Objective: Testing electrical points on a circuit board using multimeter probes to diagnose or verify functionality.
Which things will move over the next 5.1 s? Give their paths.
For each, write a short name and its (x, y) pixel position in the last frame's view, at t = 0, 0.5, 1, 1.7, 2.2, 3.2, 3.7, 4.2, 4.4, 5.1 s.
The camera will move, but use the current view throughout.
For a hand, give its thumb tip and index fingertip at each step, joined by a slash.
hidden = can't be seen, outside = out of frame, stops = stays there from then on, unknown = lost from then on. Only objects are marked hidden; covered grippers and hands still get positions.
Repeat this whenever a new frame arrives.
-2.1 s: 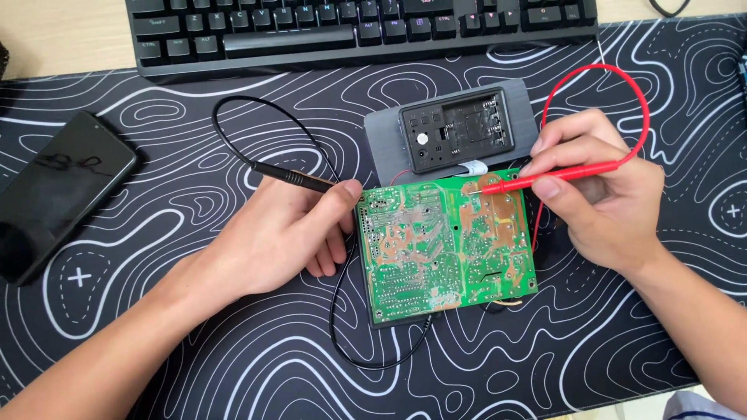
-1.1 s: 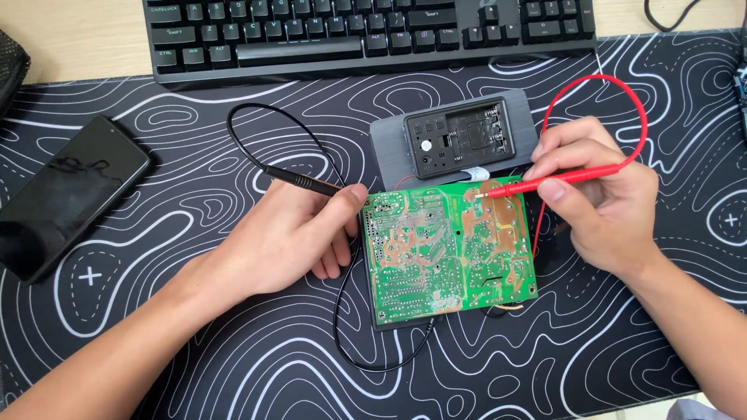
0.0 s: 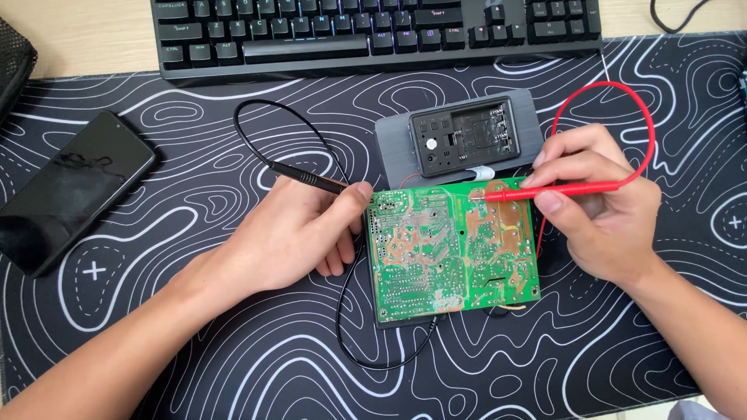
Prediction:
red multimeter probe: (551, 191) (560, 182) (554, 183) (556, 185) (554, 177) (547, 192) (550, 191) (554, 188) stops
black multimeter probe: (314, 180) (314, 180) (313, 175) (316, 180) (316, 180) (316, 175) (316, 176) (319, 179) (320, 181) (324, 167)
left hand: (365, 187)/(353, 244) (366, 188)/(353, 244) (368, 186)/(355, 242) (369, 187)/(357, 251) (369, 186)/(355, 249) (369, 183)/(353, 250) (369, 184)/(355, 249) (370, 186)/(352, 242) (370, 187)/(349, 230) (366, 182)/(346, 248)

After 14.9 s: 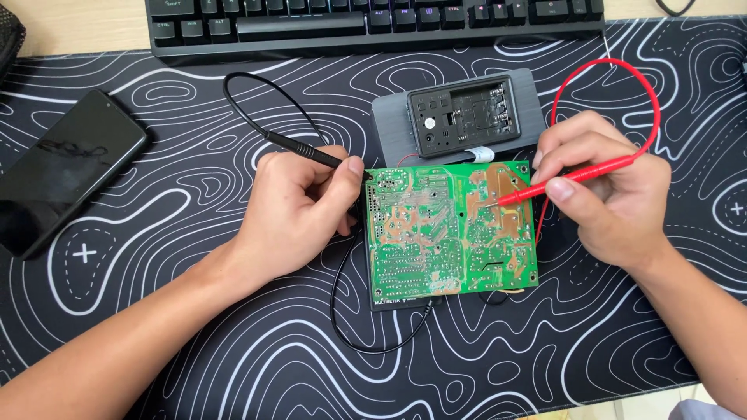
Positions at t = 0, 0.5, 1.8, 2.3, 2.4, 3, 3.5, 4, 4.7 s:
red multimeter probe: (565, 181) (551, 185) (564, 171) (566, 171) (566, 172) (566, 170) (552, 172) (560, 174) (561, 181)
left hand: (356, 162)/(340, 229) (355, 163)/(353, 188) (354, 162)/(357, 199) (353, 164)/(357, 202) (353, 164)/(355, 204) (354, 163)/(356, 202) (354, 165)/(346, 215) (359, 159)/(352, 210) (356, 163)/(345, 234)
right hand: (550, 178)/(538, 180) (536, 183)/(527, 177) (550, 165)/(541, 167) (553, 166)/(543, 167) (554, 166)/(542, 168) (552, 163)/(543, 168) (541, 170)/(531, 168) (548, 168)/(539, 168) (547, 176)/(536, 177)

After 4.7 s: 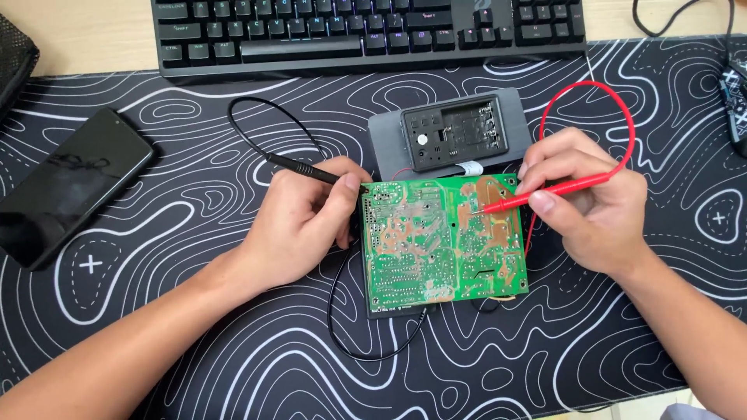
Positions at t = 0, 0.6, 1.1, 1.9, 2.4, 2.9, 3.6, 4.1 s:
red multimeter probe: (546, 194) (535, 198) (536, 204) (541, 203) (545, 198) (536, 212) (547, 194) (541, 206)
left hand: (353, 178)/(342, 246) (352, 179)/(363, 211) (351, 178)/(357, 211) (352, 179)/(361, 209) stops
right hand: (533, 189)/(523, 190) (522, 196)/(512, 188) (523, 205)/(513, 191) (525, 201)/(514, 189) (530, 195)/(520, 184) (524, 214)/(508, 202) (534, 187)/(520, 182) (526, 203)/(511, 197)

